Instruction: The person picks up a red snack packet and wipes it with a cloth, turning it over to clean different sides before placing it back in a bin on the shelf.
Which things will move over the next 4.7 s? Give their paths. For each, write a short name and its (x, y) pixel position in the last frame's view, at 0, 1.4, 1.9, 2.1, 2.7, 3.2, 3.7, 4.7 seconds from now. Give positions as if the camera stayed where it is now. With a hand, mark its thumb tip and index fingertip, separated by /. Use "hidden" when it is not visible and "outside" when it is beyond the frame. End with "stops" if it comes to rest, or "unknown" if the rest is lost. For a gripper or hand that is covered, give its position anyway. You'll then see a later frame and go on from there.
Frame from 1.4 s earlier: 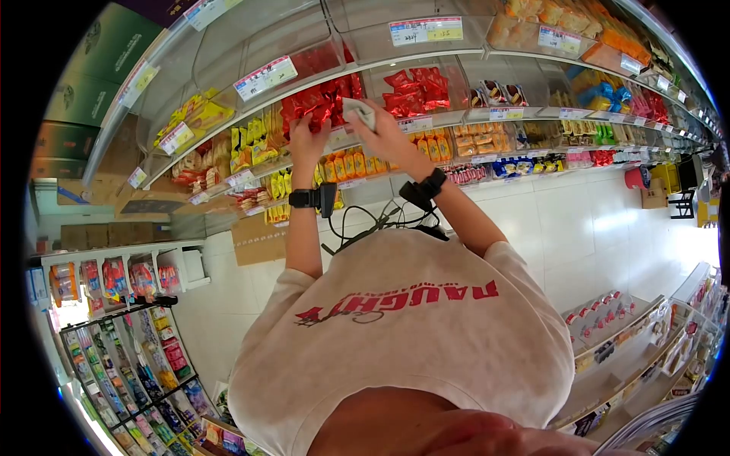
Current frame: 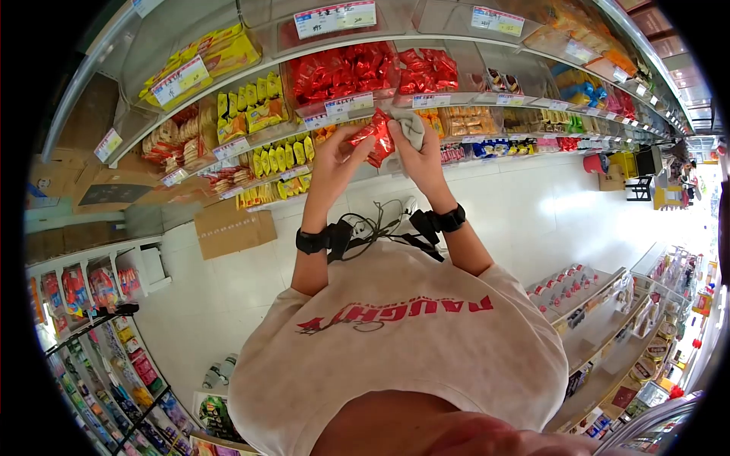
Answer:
grey cloth: (411, 128) (475, 124) (481, 133) (475, 138) (471, 145) (458, 130) (467, 124) (471, 125)
red snack packet: (378, 138) (443, 137) (448, 139) (442, 134) (442, 133) (430, 135) (442, 145) (448, 114)
left hand: (371, 140)/(368, 131) (439, 143)/(431, 123) (444, 137)/(434, 123) (438, 131)/(427, 113) (435, 130)/(426, 113) (433, 131)/(428, 121) (448, 137)/(446, 124) (456, 129)/(442, 109)
right hand: (391, 124)/(391, 117) (465, 129)/(462, 119) (470, 126)/(466, 120) (468, 130)/(461, 125) (471, 132)/(463, 125) (462, 139)/(453, 118) (460, 129)/(454, 122) (464, 135)/(454, 120)

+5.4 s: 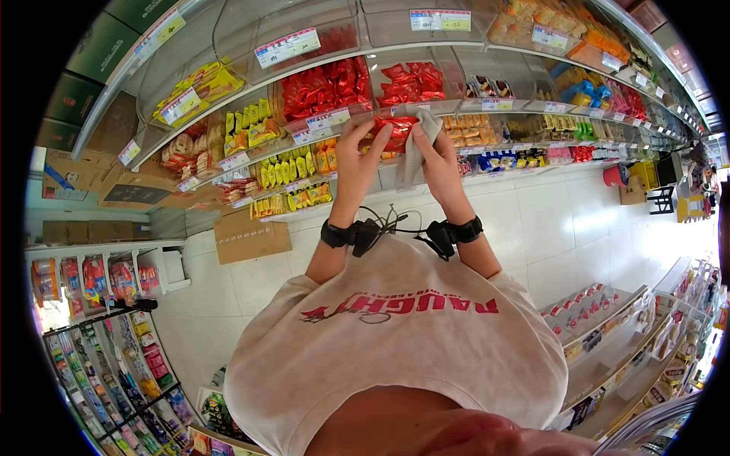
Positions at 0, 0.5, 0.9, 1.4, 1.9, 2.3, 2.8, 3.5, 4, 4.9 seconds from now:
grey cloth: (421, 137) (433, 141) (425, 144) (408, 143) (423, 140) (412, 147) (415, 137) (364, 153) (366, 139) (440, 88)
red snack packet: (395, 133) (397, 142) (396, 135) (388, 146) (394, 145) (389, 139) (380, 146) (335, 157) (348, 129) (413, 75)
left hand: (389, 131)/(383, 123) (397, 144)/(396, 134) (385, 132)/(378, 116) (396, 138)/(398, 141) (397, 143)/(391, 135) (383, 132)/(379, 123) (371, 139)/(372, 127) (326, 153)/(326, 151) (357, 131)/(358, 120) (421, 86)/(411, 66)
right hand: (421, 126)/(412, 126) (418, 130)/(416, 128) (408, 140)/(409, 138) (399, 156)/(395, 130) (407, 138)/(413, 130) (392, 149)/(394, 142) (401, 134)/(397, 138) (347, 147)/(351, 147) (356, 152)/(362, 119) (432, 91)/(437, 74)

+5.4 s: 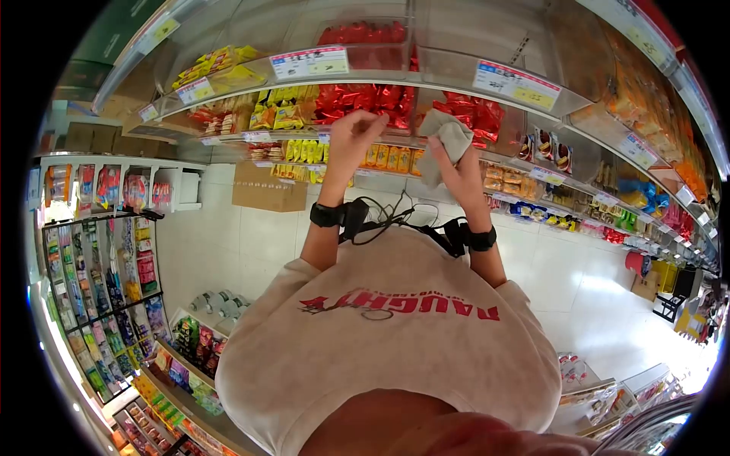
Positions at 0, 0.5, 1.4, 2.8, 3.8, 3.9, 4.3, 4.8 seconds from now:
grey cloth: (446, 139) (350, 91) (350, 130) (459, 168) (462, 188) (454, 181) (455, 191) (463, 192)
red snack packet: hidden hidden (323, 126) (426, 150) (425, 170) (425, 169) (417, 177) (446, 158)
left hand: (385, 121)/(386, 122) (317, 86)/(326, 86) (318, 120)/(326, 121) (419, 156)/(416, 129) (422, 167)/(425, 148) (420, 162)/(421, 144) (421, 174)/(424, 152) (427, 172)/(424, 136)
right hand: (431, 145)/(434, 132) (331, 93)/(343, 83) (340, 120)/(345, 120) (450, 162)/(453, 148) (451, 176)/(452, 163) (463, 173)/(466, 159) (438, 178)/(440, 175) (446, 179)/(459, 170)

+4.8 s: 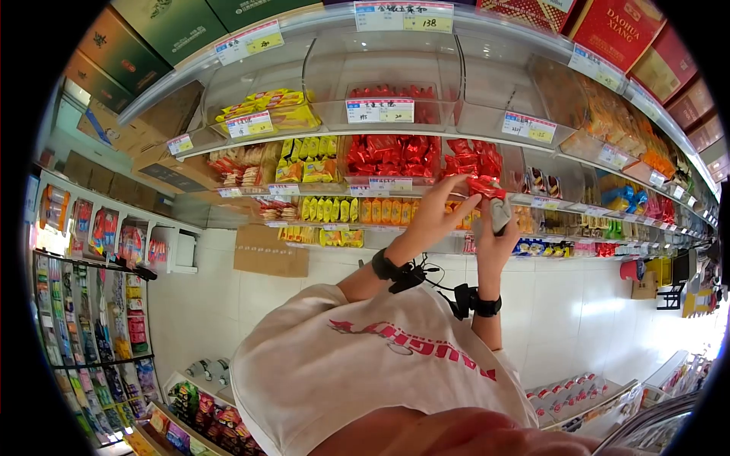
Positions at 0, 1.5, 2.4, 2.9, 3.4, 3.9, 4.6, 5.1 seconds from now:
grey cloth: (500, 213) (540, 241) (486, 203) (457, 208) (447, 224) (512, 194) (492, 185) (471, 173)
red snack packet: (485, 188) (516, 230) (453, 194) (419, 196) (424, 218) (477, 181) (492, 163) hidden
left hand: (473, 200)/(466, 173) (507, 227)/(501, 216) (461, 203)/(463, 190) (410, 195)/(410, 186) (428, 219)/(425, 206) (466, 196)/(463, 191) (488, 168)/(486, 162) (422, 153)/(422, 150)
right hand: (486, 205)/(493, 198) (534, 230)/(533, 226) (499, 193)/(486, 185) (445, 201)/(444, 198) (438, 212)/(437, 217) (500, 189)/(511, 175) (489, 188)/(492, 177) (467, 173)/(461, 161)

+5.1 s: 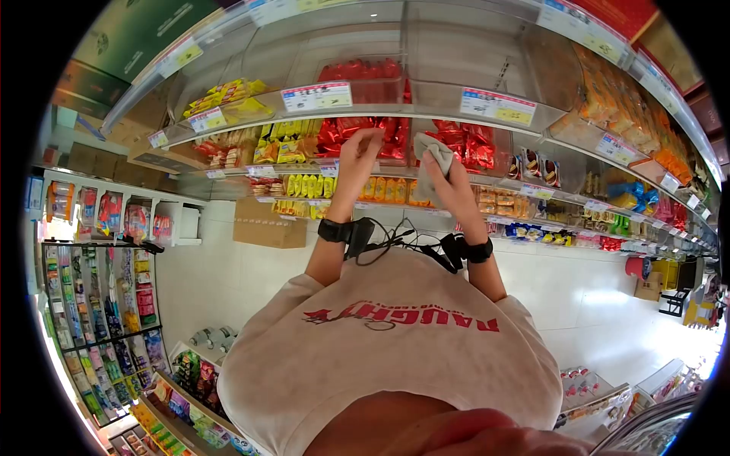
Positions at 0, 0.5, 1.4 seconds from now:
grey cloth: (432, 158) (365, 151) (349, 170)
left hand: (379, 136)/(383, 131) (355, 119)/(370, 134) (312, 163)/(320, 167)
right hand: (425, 158)/(423, 144) (356, 152)/(364, 135) (335, 161)/(342, 165)

